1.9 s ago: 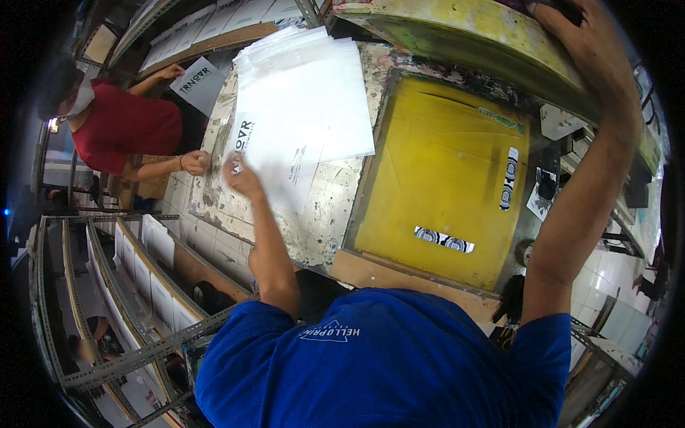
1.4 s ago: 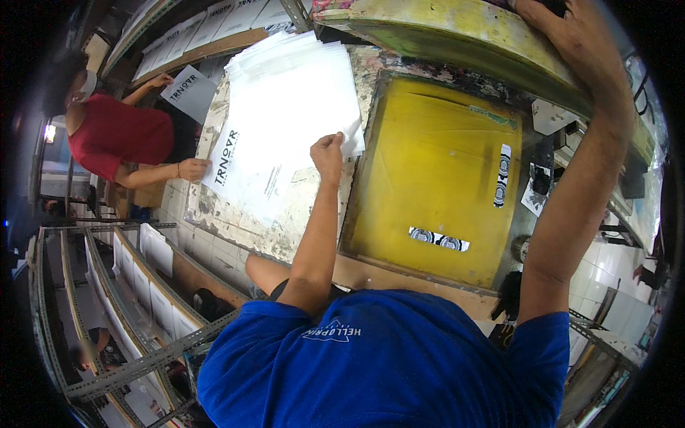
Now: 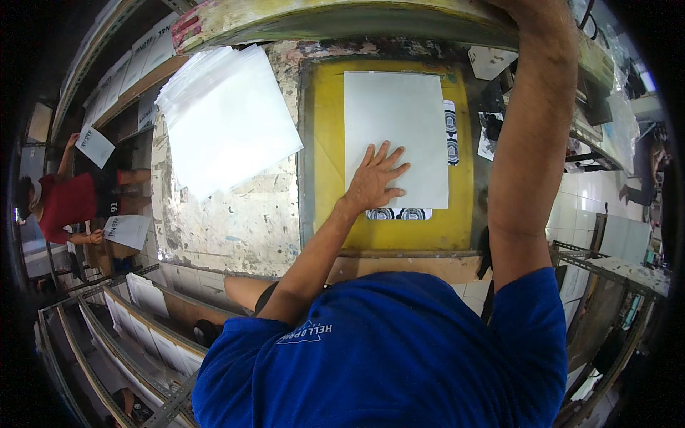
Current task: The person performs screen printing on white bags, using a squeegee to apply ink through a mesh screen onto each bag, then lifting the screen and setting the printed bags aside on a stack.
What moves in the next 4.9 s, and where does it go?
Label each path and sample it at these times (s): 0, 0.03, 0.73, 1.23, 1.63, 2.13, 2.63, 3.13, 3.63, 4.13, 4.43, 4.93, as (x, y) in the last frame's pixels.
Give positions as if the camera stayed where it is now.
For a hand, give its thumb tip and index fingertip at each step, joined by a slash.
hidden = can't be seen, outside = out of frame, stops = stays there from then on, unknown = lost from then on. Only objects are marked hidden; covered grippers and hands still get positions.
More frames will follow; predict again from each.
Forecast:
screen printing frame: (385, 19) (387, 20) (376, 59) (386, 130) (387, 130) (385, 133) (387, 127) (377, 120) (348, 6) (358, 6) (370, 1) (324, 5)
ink-stained squeegee: hidden hidden hidden (392, 198) (401, 132) (389, 52) (394, 88) (395, 180) hidden hidden hidden hidden
white bag: (395, 139) (395, 139) (390, 141) (390, 141) (390, 141) (390, 141) (390, 141) (390, 141) (390, 141) (391, 129) (326, 117) (214, 184)
right hand: outside outside (411, 25)/outside (388, 203)/(373, 177) (396, 143)/(378, 111) (383, 51)/(368, 28) (385, 92)/(367, 76) (396, 201)/(375, 151) outside outside outside outside

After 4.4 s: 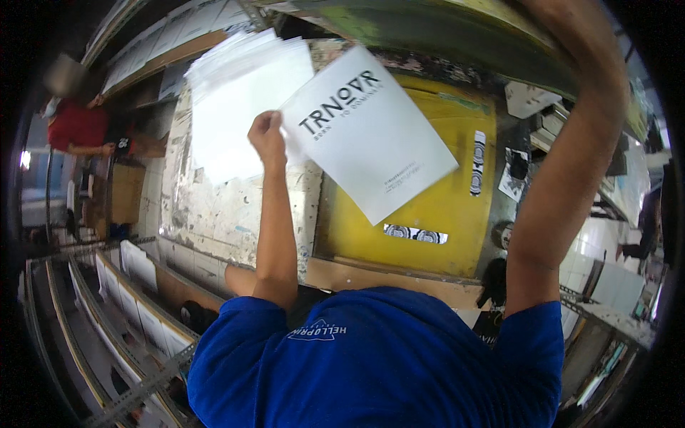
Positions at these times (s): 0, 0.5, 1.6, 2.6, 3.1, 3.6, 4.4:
screen printing frame: (449, 34) (407, 27) (426, 26) (462, 57) (449, 58) (419, 145) (412, 150)
ink-stained squeegee: hidden hidden hidden hidden hidden (432, 162) (428, 141)
white bag: (367, 131) (229, 176) (120, 360) stops
white bag: hidden hidden (258, 116) (420, 159) (419, 160) (408, 228) hidden
left hand: (273, 118)/(272, 117) (177, 213)/(176, 216) (306, 130)/(302, 131) (429, 203)/(434, 178) (430, 204)/(434, 177) (355, 215)/(296, 155) (353, 245)/(330, 218)
right hand: outside outside outside outside outside (442, 177)/(432, 139) (422, 148)/(410, 115)

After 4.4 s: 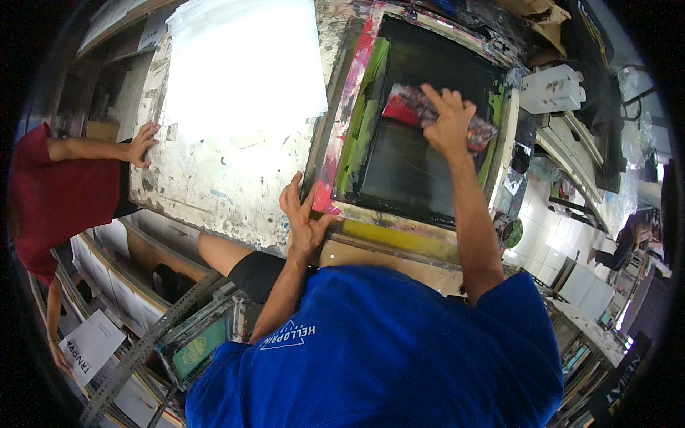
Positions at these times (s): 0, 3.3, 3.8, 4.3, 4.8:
screen printing frame: (421, 123) hidden (521, 35) (510, 19) (548, 50)
white bag: hidden (235, 141) (124, 273) stops
white bag: hidden hidden (248, 63) (248, 58) (386, 110)
left hand: (341, 215)/(319, 183) (161, 161)/(161, 161) (316, 95)/(307, 90) (306, 85)/(300, 86) (399, 151)/(401, 123)

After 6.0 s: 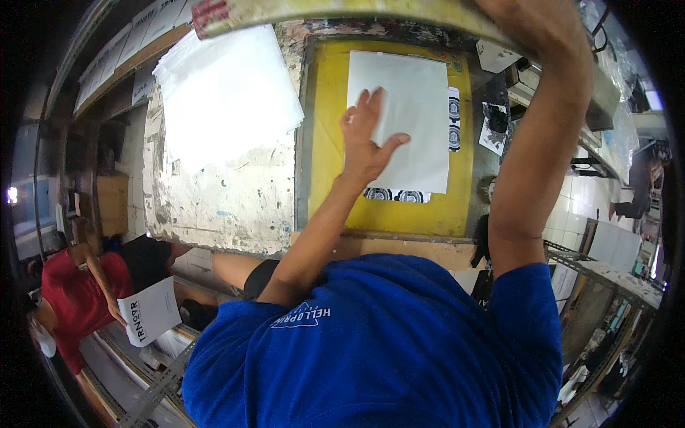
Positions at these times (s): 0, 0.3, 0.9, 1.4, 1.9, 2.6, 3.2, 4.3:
screen printing frame: (396, 13) (384, 99) (389, 107) (382, 110) (390, 110) (388, 93) outside outside
ink-stained squeegee: hidden (405, 140) (403, 153) (398, 51) (394, 26) (403, 138) hidden hidden
white bag: (398, 122) (398, 122) (398, 122) (398, 122) (398, 122) (398, 122) (398, 122) (238, 156)
left hand: (405, 143)/(378, 97) (324, 177)/(281, 146) (335, 209)/(310, 185) (337, 214)/(310, 190) (337, 215)/(311, 191) (312, 175)/(268, 156) (343, 61)/(332, 49) (176, 190)/(179, 190)
right hand: outside (413, 148)/(401, 107) (397, 162)/(379, 129) (394, 58)/(376, 28) (388, 27)/(377, 7) (414, 152)/(386, 105) outside outside

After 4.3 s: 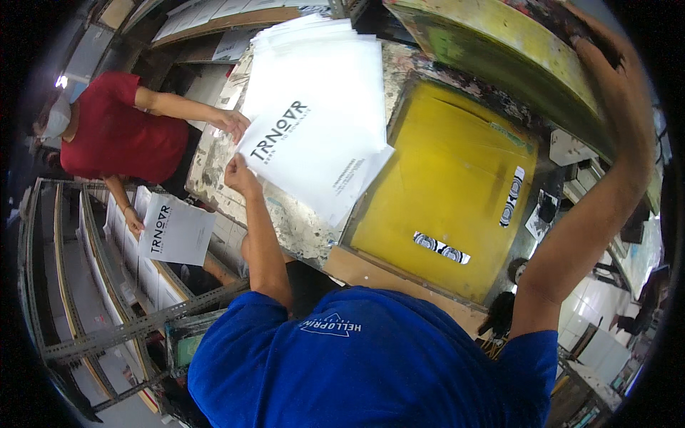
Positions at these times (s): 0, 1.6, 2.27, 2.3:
screen printing frame: (503, 53) (528, 68) (538, 93) (536, 93)
white bag: (315, 155) (185, 255) stops
white bag: hidden (371, 123) (461, 171) (461, 172)
left hand: (235, 157)/(238, 159) (401, 164)/(400, 153) (462, 222)/(474, 206) (462, 224)/(473, 207)
right hand: (581, 44)/(584, 21) (568, 37)/(559, 20) (571, 29)/(560, 27) (567, 25)/(558, 24)

